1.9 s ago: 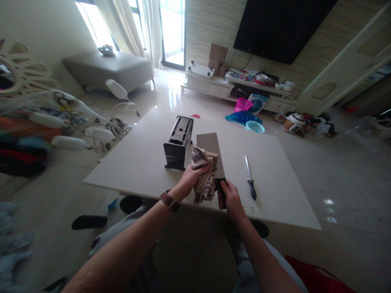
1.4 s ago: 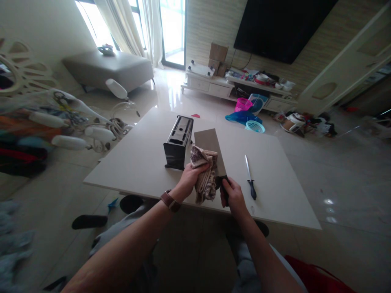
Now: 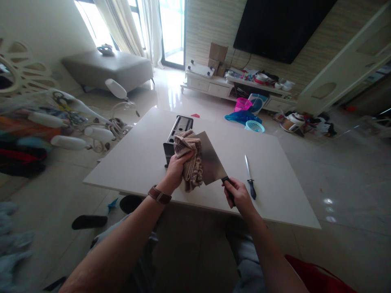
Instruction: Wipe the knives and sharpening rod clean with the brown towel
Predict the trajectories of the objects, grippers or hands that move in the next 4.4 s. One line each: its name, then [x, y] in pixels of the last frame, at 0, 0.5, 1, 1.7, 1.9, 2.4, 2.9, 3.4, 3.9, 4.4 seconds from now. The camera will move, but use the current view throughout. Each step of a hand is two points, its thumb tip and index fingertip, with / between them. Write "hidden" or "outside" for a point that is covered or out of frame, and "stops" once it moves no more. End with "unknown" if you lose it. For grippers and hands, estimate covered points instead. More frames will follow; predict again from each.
brown patterned towel: [190, 160] [191, 160] [190, 160] [187, 157] [194, 164] [199, 168] [196, 166] [191, 160] [198, 168] [194, 163]
left hand: [195, 153]/[193, 149] [196, 154]/[195, 150] [195, 153]/[192, 150] [189, 149]/[190, 145] [199, 156]/[198, 152] [205, 161]/[203, 157] [202, 158]/[199, 154] [193, 151]/[194, 147] [202, 159]/[202, 156] [199, 155]/[196, 152]

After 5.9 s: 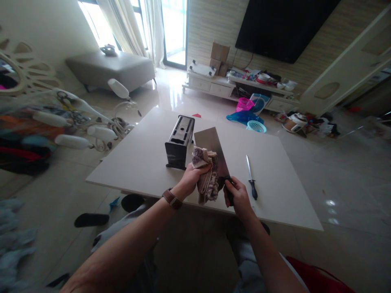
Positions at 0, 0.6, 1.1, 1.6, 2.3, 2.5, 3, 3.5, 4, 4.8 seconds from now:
steel cleaver with black handle: [214, 155] [219, 153] [224, 150] [215, 154] [208, 153] [209, 157] [210, 160] [213, 161] [215, 165] [213, 173]
brown patterned towel: [206, 173] [205, 172] [201, 169] [205, 170] [203, 171] [196, 166] [186, 156] [186, 157] [187, 162] [189, 167]
left hand: [213, 166]/[210, 162] [213, 168]/[211, 163] [208, 162]/[207, 159] [208, 163]/[208, 158] [208, 161]/[204, 160] [201, 156]/[198, 154] [190, 149]/[187, 148] [192, 151]/[190, 147] [193, 156]/[191, 152] [198, 164]/[197, 159]
right hand: [224, 180]/[226, 187] [230, 180]/[230, 185] [239, 175]/[233, 181] [227, 181]/[231, 182] [219, 184]/[221, 181] [218, 186]/[222, 183] [219, 189]/[221, 188] [223, 188]/[227, 188] [228, 190]/[232, 188] [228, 195]/[231, 193]

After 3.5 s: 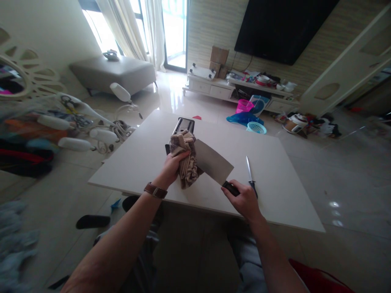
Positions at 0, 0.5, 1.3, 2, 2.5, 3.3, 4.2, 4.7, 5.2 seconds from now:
steel cleaver with black handle: [213, 162] [214, 165] [212, 174] stops
brown patterned towel: [185, 158] [186, 163] [189, 167] [191, 167] [190, 166] [190, 166] [190, 167] [190, 166] [188, 164]
left hand: [191, 152]/[189, 148] [192, 157]/[190, 153] [197, 164]/[196, 160] [199, 162]/[197, 156] [200, 163]/[198, 156] [197, 160]/[195, 156] stops
right hand: [222, 188]/[226, 188] [227, 190]/[231, 188] [227, 195]/[230, 193] stops

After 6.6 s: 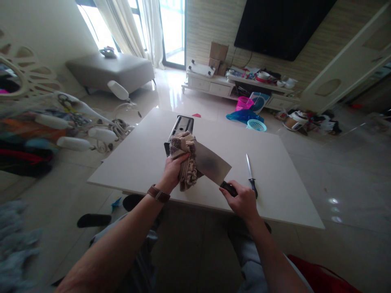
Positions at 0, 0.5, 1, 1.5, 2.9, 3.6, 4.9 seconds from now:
steel cleaver with black handle: [211, 163] [213, 158] [208, 157] [207, 158] [213, 152] [216, 149] [204, 157]
brown patterned towel: [185, 159] [185, 158] [197, 167] [195, 166] [199, 162] [194, 164] hidden
left hand: [191, 153]/[188, 150] [187, 150]/[186, 145] [200, 157]/[198, 155] [200, 158]/[197, 154] [199, 159]/[205, 154] [192, 155]/[204, 154] unknown
right hand: [220, 188]/[225, 188] [220, 186]/[225, 186] [213, 184]/[218, 184] [209, 191]/[212, 188] [219, 187]/[220, 183] [221, 185]/[222, 181] [213, 190]/[213, 186]

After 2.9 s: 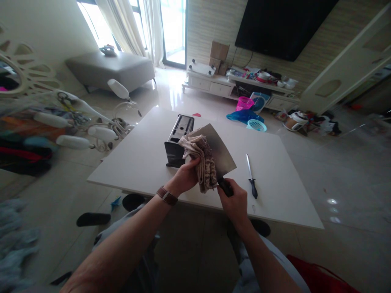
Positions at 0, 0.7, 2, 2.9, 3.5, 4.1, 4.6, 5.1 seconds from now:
steel cleaver with black handle: [214, 151] [217, 149] [205, 156] [207, 152] [210, 152] [208, 152] [210, 154] [207, 154]
brown patterned towel: [200, 161] [195, 163] hidden [202, 165] [210, 180] [201, 170] [202, 170] [206, 173]
right hand: [219, 186]/[221, 182] [222, 185]/[223, 181] [214, 190]/[214, 186] [216, 186]/[216, 182] [220, 183]/[226, 183] [219, 185]/[224, 185] stops

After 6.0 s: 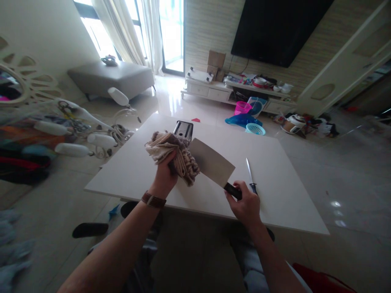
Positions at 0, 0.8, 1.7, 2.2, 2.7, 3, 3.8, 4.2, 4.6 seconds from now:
steel cleaver with black handle: [212, 162] [219, 154] [207, 166] [214, 161] [219, 155] [215, 157] [207, 163] [214, 159] [223, 156]
brown patterned towel: [174, 155] [196, 166] [186, 163] [177, 158] [193, 166] [200, 175] [194, 169] [204, 176] [216, 190]
left hand: [178, 150]/[177, 146] [196, 166]/[199, 162] [191, 158]/[188, 151] [178, 149]/[181, 146] [196, 164]/[199, 160] [204, 172]/[206, 167] [198, 162]/[196, 156] [209, 171]/[206, 161] [223, 186]/[221, 173]
right hand: [226, 190]/[232, 187] [239, 187]/[230, 188] [230, 191]/[225, 195] [237, 190]/[231, 192] [239, 186]/[232, 189] [235, 187]/[228, 189] [227, 189]/[222, 193] [230, 185]/[225, 189] [236, 181]/[233, 188]

